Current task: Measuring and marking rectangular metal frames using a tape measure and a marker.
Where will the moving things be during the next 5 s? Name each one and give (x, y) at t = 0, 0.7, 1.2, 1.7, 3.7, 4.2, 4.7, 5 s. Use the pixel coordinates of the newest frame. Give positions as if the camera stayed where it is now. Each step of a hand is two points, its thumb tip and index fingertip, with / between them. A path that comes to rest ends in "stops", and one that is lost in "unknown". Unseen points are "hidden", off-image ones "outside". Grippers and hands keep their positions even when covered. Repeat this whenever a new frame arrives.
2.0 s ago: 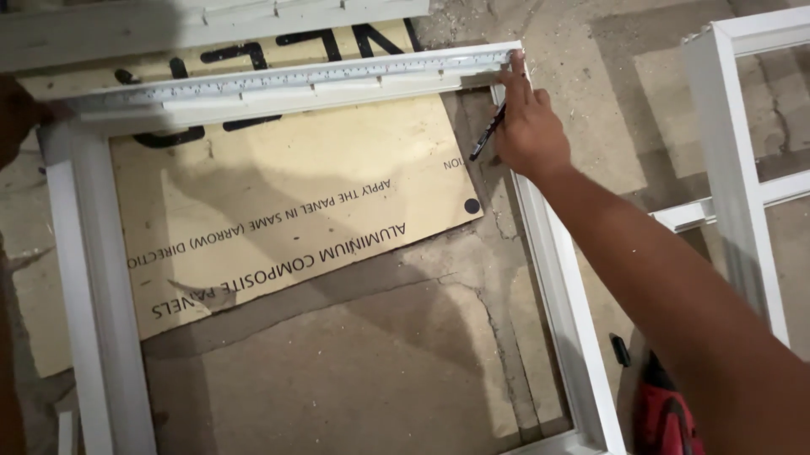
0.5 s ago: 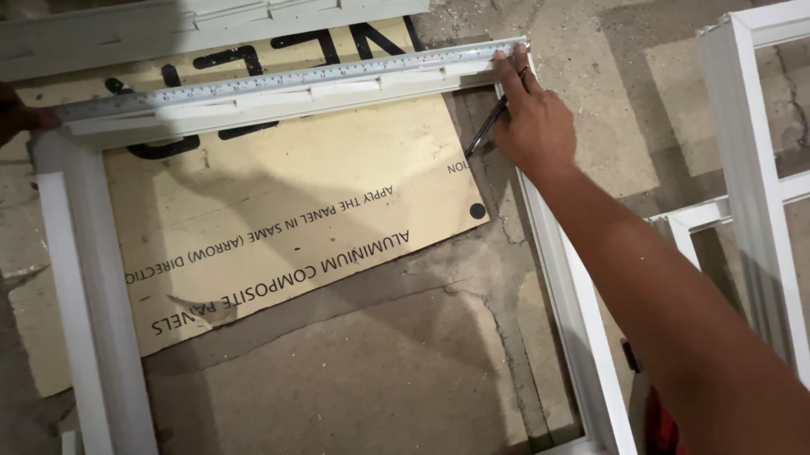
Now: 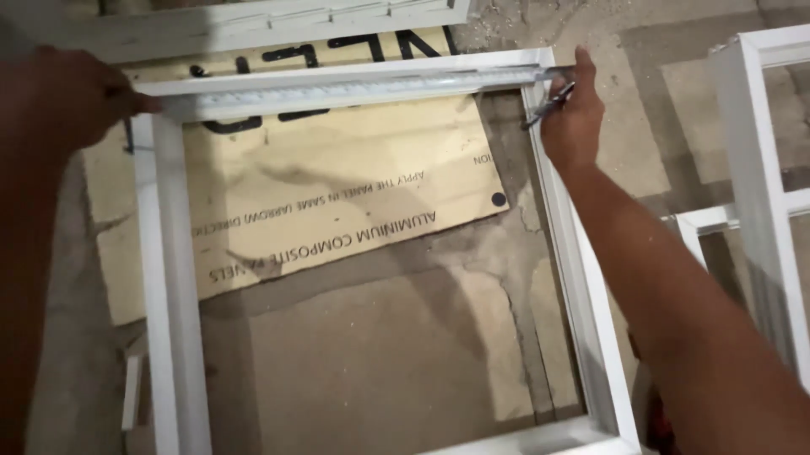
steel tape measure: (348, 90) outside outside outside hidden hidden (371, 386) (398, 394)
black marker pen: (548, 106) (625, 445) (633, 439) (614, 412) outside outside outside outside
white rectangular window frame: (370, 263) (370, 263) (370, 263) (370, 263) (340, 297) (344, 296) (342, 288) (369, 272)
left hand: (144, 106)/(110, 106) outside outside outside unknown
right hand: (561, 76)/(579, 46) (615, 421)/(633, 408) (614, 417)/(622, 416) (606, 398)/(622, 393) (519, 430)/(539, 424) (524, 445)/(553, 450) (522, 442)/(550, 448) (509, 438)/(540, 442)

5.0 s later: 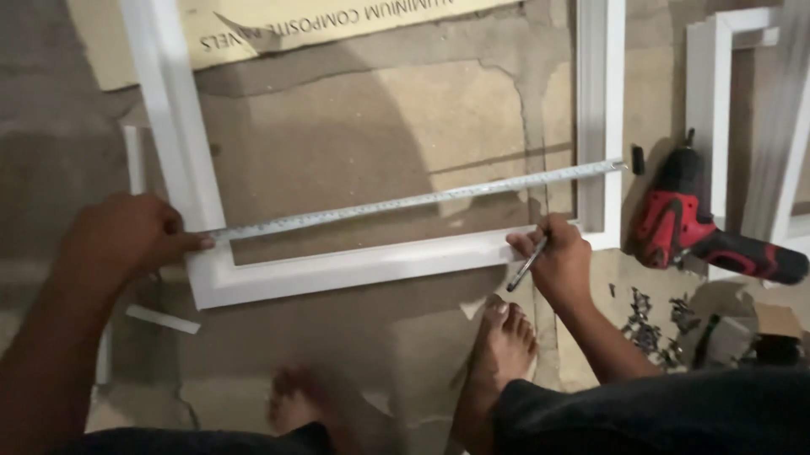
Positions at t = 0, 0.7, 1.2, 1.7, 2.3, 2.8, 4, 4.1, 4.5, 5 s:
steel tape measure: (411, 201) (405, 201) (403, 208) (391, 203) (398, 211) (398, 201) outside outside outside outside
black marker pen: (526, 263) (528, 269) (529, 270) (555, 266) (558, 269) (561, 264) (571, 254) (573, 253) outside outside
white rectangular window frame: (386, 95) (374, 88) (376, 97) (364, 97) (371, 94) (367, 76) stops
left hand: (208, 251)/(167, 249) (202, 258)/(162, 250) (206, 250)/(163, 251) (192, 246)/(152, 248) (205, 255)/(158, 256) (207, 242)/(168, 244) outside outside outside outside
right hand: (512, 238)/(541, 242) (513, 239)/(537, 244) (518, 243)/(548, 249) (534, 250)/(557, 248) (533, 257)/(558, 258) (538, 251)/(562, 256) (514, 283)/(519, 275) (547, 238)/(567, 231) outside outside

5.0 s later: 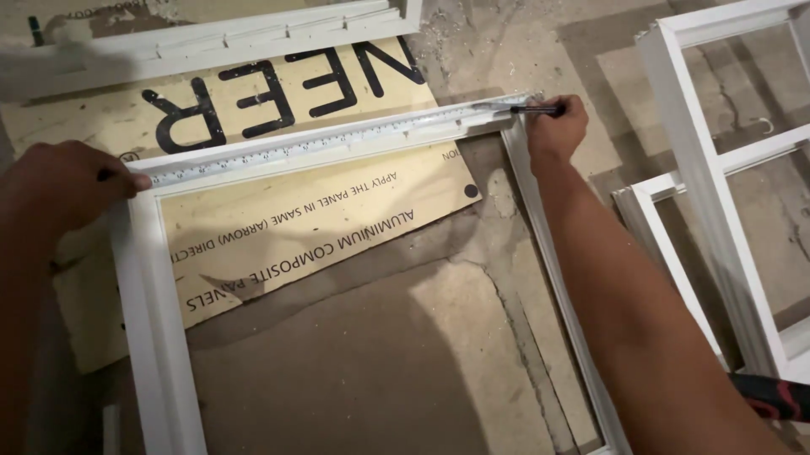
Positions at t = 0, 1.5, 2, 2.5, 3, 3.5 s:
steel tape measure: (335, 142) (320, 144) (328, 147) (307, 146) (304, 145) (292, 150)
black marker pen: (537, 109) (507, 104) (500, 108) (499, 105) (500, 107) (492, 102)
left hand: (149, 183)/(118, 191) (107, 189)/(76, 194) (117, 196)/(78, 197) (100, 190)/(59, 195) (99, 186)/(67, 194) (82, 197)/(70, 209)
right hand: (535, 106)/(547, 106) (516, 112)/(523, 108) (515, 118)/(518, 110) (512, 113)/(516, 107) (508, 108)/(516, 110) (503, 102)/(512, 103)

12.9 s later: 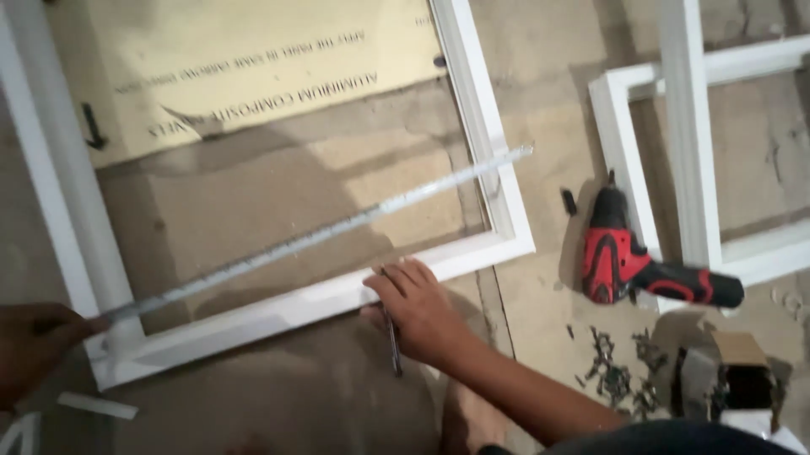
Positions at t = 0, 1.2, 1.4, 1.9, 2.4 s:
steel tape measure: (310, 238) (399, 72) (397, 27) (384, 47) (357, 38)
black marker pen: (392, 339) (467, 266) (483, 251) (522, 191) (547, 153)
white rectangular window frame: (266, 145) (120, 430) stops
left hand: (101, 326)/(80, 345) (50, 65)/outside (69, 37)/outside (85, 60)/(23, 6) (51, 58)/outside

